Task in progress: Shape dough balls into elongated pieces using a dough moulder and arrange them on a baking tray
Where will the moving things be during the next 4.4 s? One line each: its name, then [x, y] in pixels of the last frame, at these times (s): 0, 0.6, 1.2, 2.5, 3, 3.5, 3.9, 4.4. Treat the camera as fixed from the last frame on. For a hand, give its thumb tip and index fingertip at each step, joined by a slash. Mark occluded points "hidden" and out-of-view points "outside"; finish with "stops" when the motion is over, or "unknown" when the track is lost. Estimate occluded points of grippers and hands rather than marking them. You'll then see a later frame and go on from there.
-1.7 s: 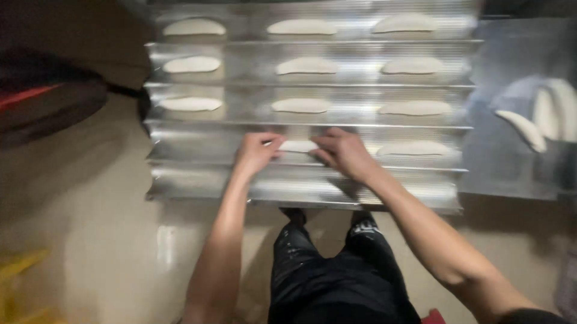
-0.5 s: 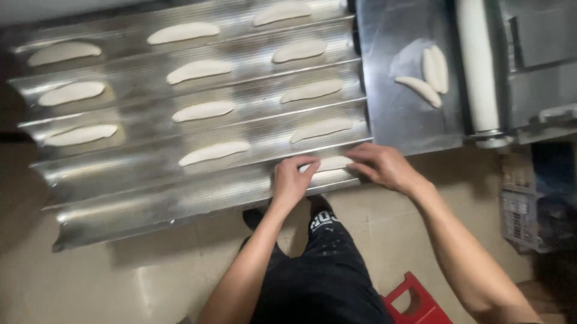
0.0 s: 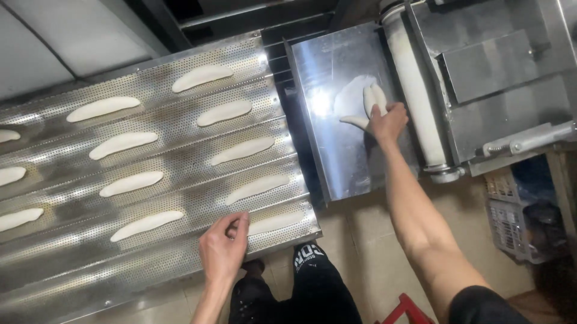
elongated dough piece: [380, 99] [242, 255] [147, 267] stops
elongated dough piece: [369, 101] [369, 101] [369, 101] [16, 261] stops
elongated dough piece: [355, 121] [355, 121] [355, 121] [355, 121] [362, 126] [224, 218] [26, 309] [6, 319]
left hand: [246, 219]/[245, 219] [238, 244]/[240, 223] [124, 266]/[113, 271] [6, 255]/outside [63, 239]/[60, 231] [185, 250]/[210, 204] [21, 300]/[27, 290] outside
right hand: [377, 108]/[389, 108] [267, 235]/[268, 243] [300, 158]/[303, 154] [48, 261]/[34, 253] [373, 133]/[382, 123] [257, 226]/[255, 206] [54, 310]/[44, 301] [75, 283]/[65, 280]

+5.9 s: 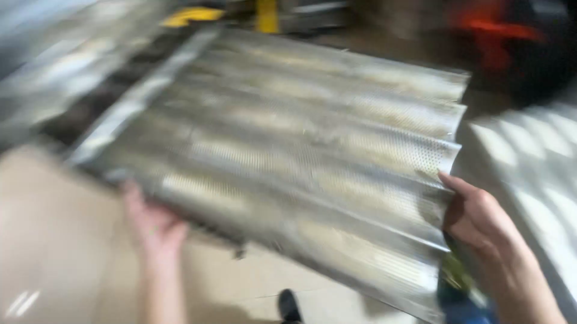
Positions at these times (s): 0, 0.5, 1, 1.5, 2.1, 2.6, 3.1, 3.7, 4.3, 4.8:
perforated baguette tray: [307, 162] outside outside outside hidden hidden hidden hidden hidden hidden
left hand: [143, 183]/[163, 169] [457, 200]/[437, 197] [494, 165]/[463, 158] outside unknown
right hand: [441, 177]/[434, 184] outside outside outside unknown

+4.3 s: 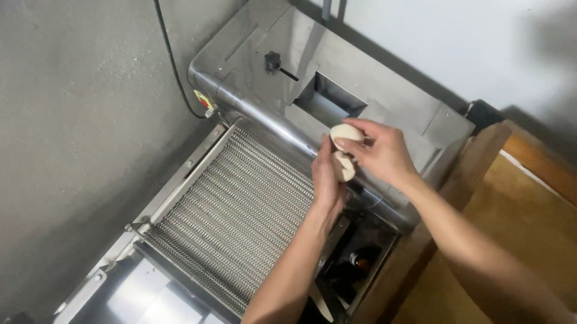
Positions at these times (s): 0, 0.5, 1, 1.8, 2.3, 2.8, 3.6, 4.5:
dough ball: [343, 167] [341, 140] hidden hidden hidden hidden hidden hidden
dough ball: hidden hidden hidden outside outside [328, 202] [347, 134] hidden
dough ball: outside outside outside outside outside [330, 173] hidden hidden
left hand: [327, 136]/[342, 137] [297, 136]/[327, 124] [416, 161]/[405, 149] outside outside [313, 167]/[332, 167] [301, 129]/[324, 121] outside
right hand: [339, 141]/[344, 118] [334, 151]/[335, 129] [441, 117]/[440, 103] outside outside [322, 107]/[330, 87] [340, 145]/[341, 121] outside

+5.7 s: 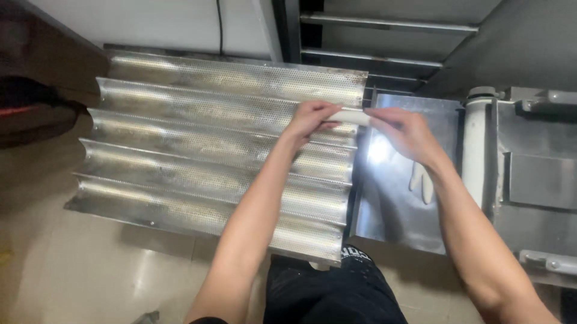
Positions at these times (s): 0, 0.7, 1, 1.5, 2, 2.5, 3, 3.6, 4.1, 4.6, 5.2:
elongated dough piece: [350, 117] [311, 84] stops
elongated dough piece: hidden [431, 176] [401, 146] [306, 115] stops
elongated dough piece: hidden hidden hidden hidden [429, 151] [304, 154] [309, 152] stops
elongated dough piece: hidden hidden hidden hidden hidden [427, 156] [450, 160] [298, 187] stops
elongated dough piece: hidden hidden hidden hidden hidden [434, 176] [434, 176] [434, 176] [444, 175] [314, 220] [310, 224]
left hand: [342, 107]/[338, 107] [341, 113]/[341, 107] [384, 129]/[374, 114] [289, 111]/[275, 108] [377, 140]/[367, 136] [295, 152]/[291, 144] [361, 150]/[359, 146] [291, 183]/[290, 179] [350, 181]/[348, 177] [302, 212]/[302, 207] [344, 177]/[342, 174]
right hand: [371, 122]/[368, 112] [431, 184]/[436, 181] [409, 146]/[397, 149] [424, 138]/[424, 141] [422, 155]/[434, 142] [332, 156]/[332, 148] [449, 165]/[465, 157] [318, 197]/[315, 187] [440, 180]/[446, 177] [324, 233]/[321, 218] [421, 162]/[429, 160]

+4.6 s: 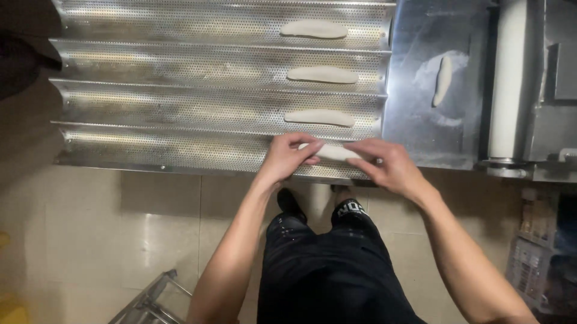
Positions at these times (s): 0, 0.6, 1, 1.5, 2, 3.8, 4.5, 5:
elongated dough piece: [443, 80] [443, 75] [369, 9] outside outside hidden hidden hidden
left hand: [321, 143]/[318, 140] [368, 96]/[364, 94] outside outside [469, 48]/[474, 45] outside outside outside
right hand: [350, 162]/[344, 147] [433, 86]/[442, 82] [369, 43]/[371, 12] outside [551, 77]/[558, 62] unknown

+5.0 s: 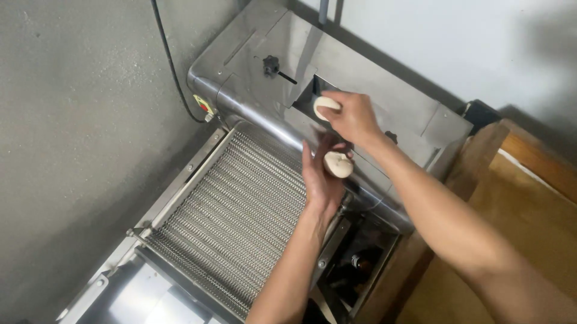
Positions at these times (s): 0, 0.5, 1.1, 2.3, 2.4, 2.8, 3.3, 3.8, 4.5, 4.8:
dough ball: [338, 165] [343, 118] hidden hidden hidden hidden hidden hidden hidden hidden
dough ball: hidden hidden hidden outside [503, 243] [325, 194] [331, 159] [322, 106] hidden hidden
dough ball: hidden hidden hidden outside [548, 228] [332, 166] [315, 98] hidden hidden hidden
dough ball: hidden hidden hidden outside [539, 178] hidden hidden hidden hidden hidden
left hand: [303, 141]/[330, 137] [296, 138]/[319, 128] outside outside [557, 241]/[530, 203] [312, 154]/[335, 158] [291, 140]/[329, 136] [295, 148]/[321, 135] outside outside
right hand: [321, 111]/[325, 94] [333, 125]/[336, 104] outside outside [528, 200]/[545, 171] [322, 104]/[324, 92] [319, 103]/[323, 87] [321, 103]/[326, 86] outside outside

